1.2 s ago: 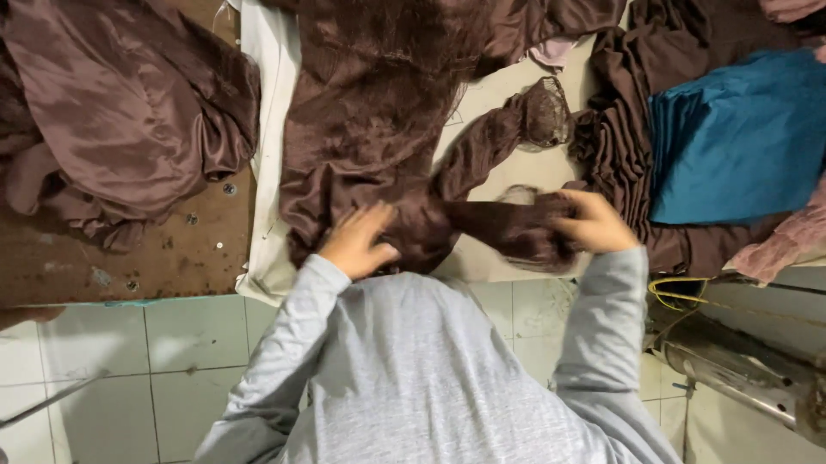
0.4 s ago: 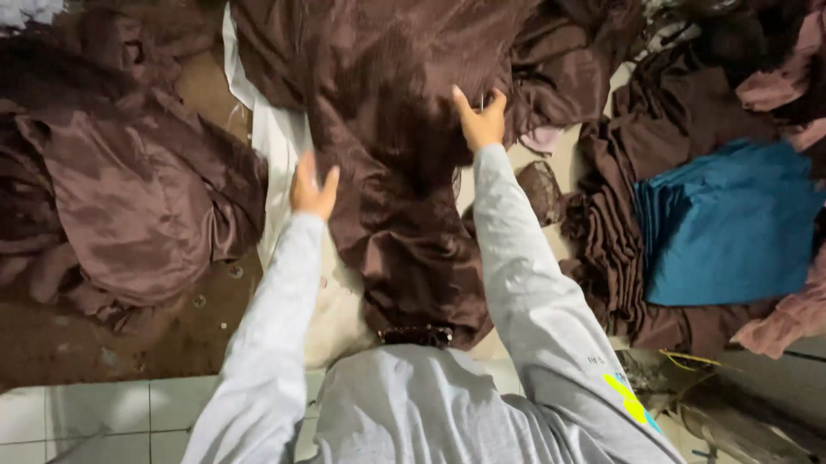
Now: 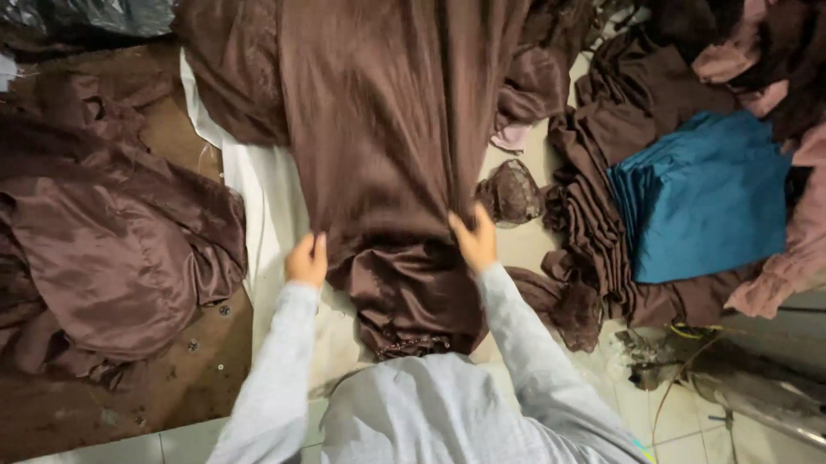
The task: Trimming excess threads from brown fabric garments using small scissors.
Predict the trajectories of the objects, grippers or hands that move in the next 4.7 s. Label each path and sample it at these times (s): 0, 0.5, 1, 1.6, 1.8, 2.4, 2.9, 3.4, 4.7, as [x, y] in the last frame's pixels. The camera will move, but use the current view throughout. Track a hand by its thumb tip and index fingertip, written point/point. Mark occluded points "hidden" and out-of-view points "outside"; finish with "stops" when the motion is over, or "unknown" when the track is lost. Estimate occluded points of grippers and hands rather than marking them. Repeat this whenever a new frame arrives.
brown satin dress: [394, 187] [395, 272] [407, 272] [407, 289] [399, 301] [404, 314] [397, 351] [420, 367] [429, 390]
small thread scissors: [456, 135] [465, 157] [473, 176] hidden hidden hidden [418, 334] [473, 338] hidden
left hand: [325, 238]/[318, 240] [286, 305]/[277, 300] [330, 198]/[322, 187] [286, 361]/[263, 342] [326, 310]/[305, 294] [356, 309]/[368, 307] [372, 380]/[374, 361] [390, 396]/[401, 376] [403, 434]/[404, 402]
right hand: [449, 213]/[456, 206] [538, 279]/[540, 277] [469, 180]/[481, 169] [511, 323]/[507, 315] [531, 300]/[533, 288] [404, 329]/[413, 275] [390, 348]/[392, 351] [429, 351]/[427, 310] [439, 424]/[433, 385]

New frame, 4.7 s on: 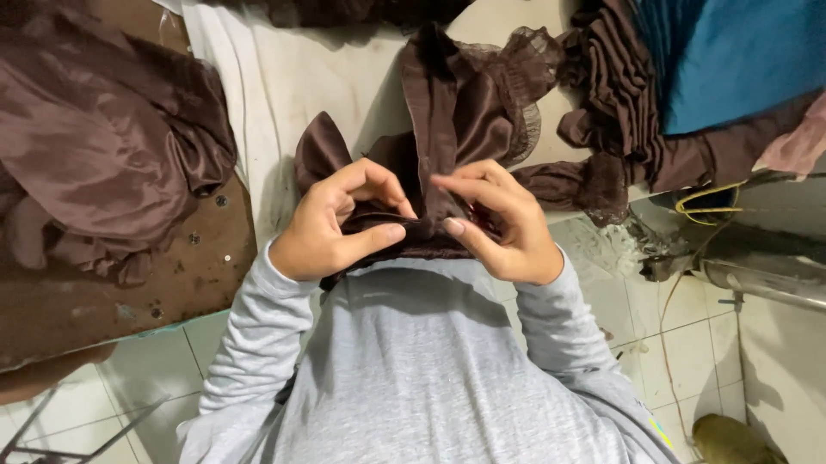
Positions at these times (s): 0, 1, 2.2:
left hand: [406, 227]/[404, 194] [401, 230]/[413, 184] [403, 210]/[405, 174]
right hand: [446, 219]/[436, 178] [432, 253]/[428, 220] [415, 210]/[417, 203]

